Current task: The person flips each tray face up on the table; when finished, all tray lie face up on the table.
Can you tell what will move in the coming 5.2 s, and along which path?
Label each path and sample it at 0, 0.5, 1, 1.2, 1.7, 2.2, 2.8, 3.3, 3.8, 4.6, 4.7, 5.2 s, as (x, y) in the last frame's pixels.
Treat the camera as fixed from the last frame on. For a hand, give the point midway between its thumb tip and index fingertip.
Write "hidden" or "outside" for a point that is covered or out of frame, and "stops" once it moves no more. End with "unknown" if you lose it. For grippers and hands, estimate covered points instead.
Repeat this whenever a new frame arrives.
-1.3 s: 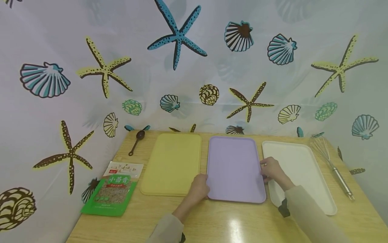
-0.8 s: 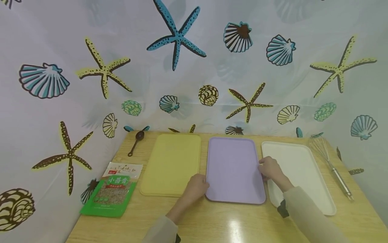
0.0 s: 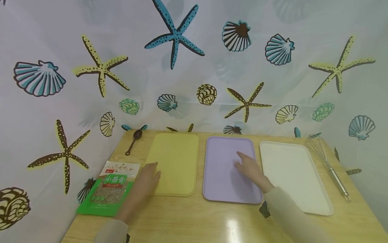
right hand: (223, 153) (201, 154) (183, 156) (179, 155) (177, 162) (178, 163) (183, 155) (188, 158) (184, 151) (184, 145) (184, 144) (183, 141)

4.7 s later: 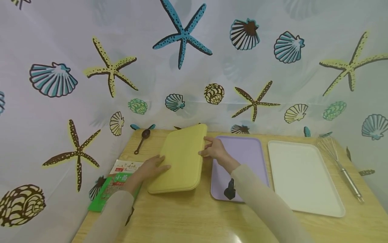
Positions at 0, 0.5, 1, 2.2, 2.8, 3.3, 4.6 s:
yellow tray: (180, 159) (181, 159) (182, 158) (183, 153) (185, 151) (186, 149) (186, 154)
left hand: (159, 157) (160, 162) (161, 169) (166, 174) (169, 175) (172, 171) (169, 159)
right hand: (191, 143) (190, 140) (190, 139) (188, 130) (183, 126) (181, 125) (172, 125)

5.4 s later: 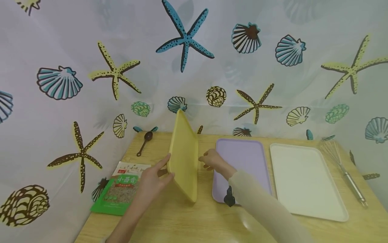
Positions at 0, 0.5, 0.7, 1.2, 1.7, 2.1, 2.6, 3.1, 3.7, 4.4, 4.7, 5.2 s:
yellow tray: (184, 155) (182, 155) (181, 156) (178, 157) (178, 155) (179, 155) (181, 160) (181, 162) stops
left hand: (165, 160) (160, 158) (157, 158) (149, 157) (145, 158) (142, 161) (143, 167) (144, 168) (143, 170) (141, 172) stops
right hand: (191, 153) (189, 161) (188, 161) (189, 163) (194, 157) (196, 155) (198, 157) (198, 158) stops

